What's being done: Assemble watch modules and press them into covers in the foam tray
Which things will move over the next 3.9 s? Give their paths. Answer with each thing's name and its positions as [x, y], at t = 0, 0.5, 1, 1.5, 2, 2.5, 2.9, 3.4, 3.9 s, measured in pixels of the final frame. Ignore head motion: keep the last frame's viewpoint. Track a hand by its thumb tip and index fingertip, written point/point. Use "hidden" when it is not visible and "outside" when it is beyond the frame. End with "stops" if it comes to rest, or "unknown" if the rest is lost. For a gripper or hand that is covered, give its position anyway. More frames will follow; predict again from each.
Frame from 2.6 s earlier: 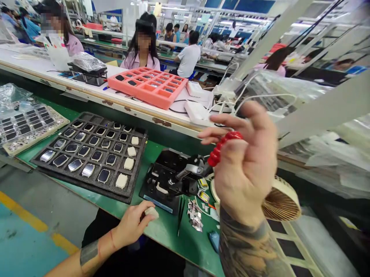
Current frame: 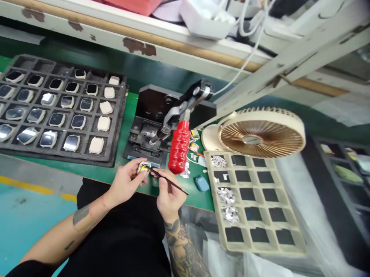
black tweezers: [168, 180] [177, 180] [204, 186] [203, 144] [165, 171] stops
watch module with yellow battery: [144, 168] [153, 167] [156, 166] [170, 181] [176, 178] [178, 179] [178, 183] [168, 182] [159, 180]
left hand: [148, 172]/[147, 161] [147, 172]/[146, 160] [144, 166]/[143, 157] [146, 170]/[143, 157] [151, 174]/[150, 165] [149, 176]/[147, 166] [150, 177]/[147, 166] [154, 180]/[156, 178] [153, 178]/[152, 181]
right hand: [160, 178]/[158, 173] [171, 178]/[167, 173] [208, 185]/[199, 183] [199, 142]/[196, 132] [185, 169]/[182, 161] [211, 174]/[206, 170] [230, 179]/[223, 174] [188, 177]/[187, 176] [151, 184]/[152, 172]

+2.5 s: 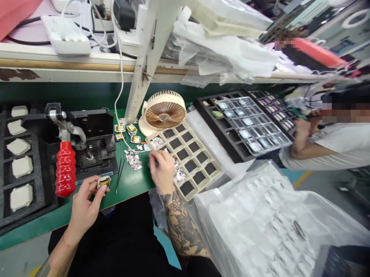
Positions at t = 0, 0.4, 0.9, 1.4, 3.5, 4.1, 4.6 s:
cream watch cover: hidden hidden hidden hidden [274, 245] [85, 202] [98, 181]
left hand: [104, 187]/[100, 179] [105, 188]/[101, 179] [108, 189]/[110, 186] [105, 188]/[108, 190] [106, 188]/[100, 170] [101, 191]/[98, 171] [98, 185]/[102, 174]
right hand: [152, 155]/[148, 154] [167, 150]/[162, 149] [131, 170]/[130, 169] [104, 194]/[100, 183] [259, 226]/[261, 213] [98, 205]/[80, 200] [106, 187]/[96, 178]

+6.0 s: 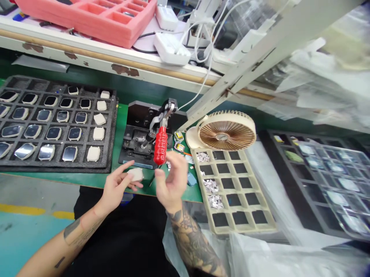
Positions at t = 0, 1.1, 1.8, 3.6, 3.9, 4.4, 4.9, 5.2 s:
black tweezers: [152, 180] [152, 180] [152, 180] [171, 195] [167, 176] [169, 183] [171, 180] [178, 188]
watch with cream cover: hidden [146, 149] [164, 171] [90, 92] stops
watch module with yellow battery: [85, 103] [85, 103] [85, 103] [96, 136] [147, 170] [148, 172] [147, 176] [144, 168]
cream watch cover: [136, 174] [133, 181] hidden hidden hidden hidden hidden hidden
left hand: [134, 173]/[136, 164] [130, 188]/[135, 175] [146, 170]/[151, 158] [101, 135]/[98, 132] [148, 170]/[149, 164] [149, 173]/[150, 166] [149, 175]/[152, 167] [146, 171]/[148, 162]
right hand: [157, 170]/[160, 155] [143, 154]/[136, 148] [161, 179]/[161, 165] [171, 193]/[165, 187] [165, 179]/[163, 179] [159, 179]/[159, 176] [159, 175]/[158, 173] [165, 180]/[165, 177]

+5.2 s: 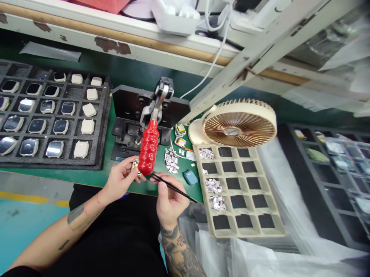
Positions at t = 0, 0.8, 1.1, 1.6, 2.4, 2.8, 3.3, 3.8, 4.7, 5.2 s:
black tweezers: [174, 189] [203, 122] [179, 154] [155, 171] stops
watch module with yellow battery: [136, 165] [137, 167] [137, 166] [138, 169] [139, 171] [140, 176] [142, 173] [141, 178] [130, 170] [135, 167]
left hand: [140, 168]/[142, 158] [141, 167]/[141, 159] [140, 168]/[139, 157] [141, 171]/[139, 161] [142, 174]/[141, 167] [144, 178]/[144, 175] [145, 175]/[145, 178] [147, 178]/[145, 181] [139, 176]/[137, 171] unknown
right hand: [159, 179]/[160, 176] [192, 123]/[188, 127] [175, 147]/[169, 140] [194, 167]/[189, 161] [217, 184]/[214, 181] [219, 181]/[216, 180] [156, 169]/[156, 171] [149, 174]/[147, 173] [160, 206]/[168, 190] outside

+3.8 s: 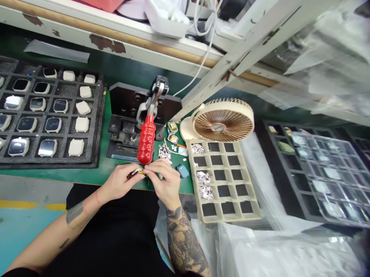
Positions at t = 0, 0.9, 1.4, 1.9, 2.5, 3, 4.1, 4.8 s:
watch module with yellow battery: hidden hidden hidden hidden hidden hidden [115, 143] [152, 158]
watch module with yellow battery: [138, 173] [126, 166] [131, 164] [135, 161] [135, 162] [134, 167] [125, 175] [129, 146]
cream watch cover: hidden hidden hidden hidden hidden hidden [115, 143] [152, 158]
cream watch cover: hidden hidden outside outside [134, 161] [133, 165] [125, 174] [129, 146]
left hand: [144, 174]/[141, 177] [136, 172]/[133, 167] unknown
right hand: [145, 170]/[143, 168] [156, 199]/[164, 182] outside outside [138, 168]/[135, 159] [141, 166]/[138, 164] [156, 150]/[164, 126] [154, 166]/[152, 151]

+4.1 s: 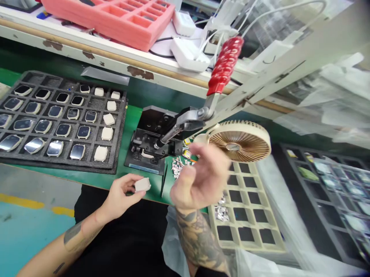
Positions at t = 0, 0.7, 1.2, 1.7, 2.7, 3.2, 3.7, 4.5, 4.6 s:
red-handled press lever: [225, 65] [225, 65] [225, 65] [177, 138] [177, 157] stops
black tweezers: [164, 178] hidden hidden hidden [182, 187] [173, 188] [183, 194] [203, 138] [198, 153]
watch module with yellow battery: [148, 155] [168, 172] [141, 166] [97, 104] stops
watch module with yellow battery: [142, 185] [145, 157] [144, 153] hidden hidden hidden hidden hidden hidden
watch module with yellow battery: [91, 116] [91, 116] [91, 116] [91, 116] [144, 173] [149, 176] [147, 175] [144, 174] [144, 173]
cream watch cover: [148, 155] [168, 171] [141, 165] [97, 104] stops
cream watch cover: [142, 184] [145, 157] [144, 153] hidden hidden hidden hidden hidden hidden
left hand: [145, 191]/[143, 181] [143, 163]/[148, 156] [143, 171]/[146, 167] [96, 99]/[95, 98] [145, 177]/[146, 170] [151, 178]/[153, 169] [148, 176]/[150, 166] [150, 174]/[147, 164] [149, 175]/[146, 164]
right hand: [184, 165]/[195, 146] [169, 179]/[169, 165] [151, 177]/[154, 163] [152, 157]/[165, 152] [176, 188]/[173, 186] [160, 184]/[160, 179] [172, 187]/[171, 183] [199, 130]/[194, 126] [191, 145]/[186, 139]

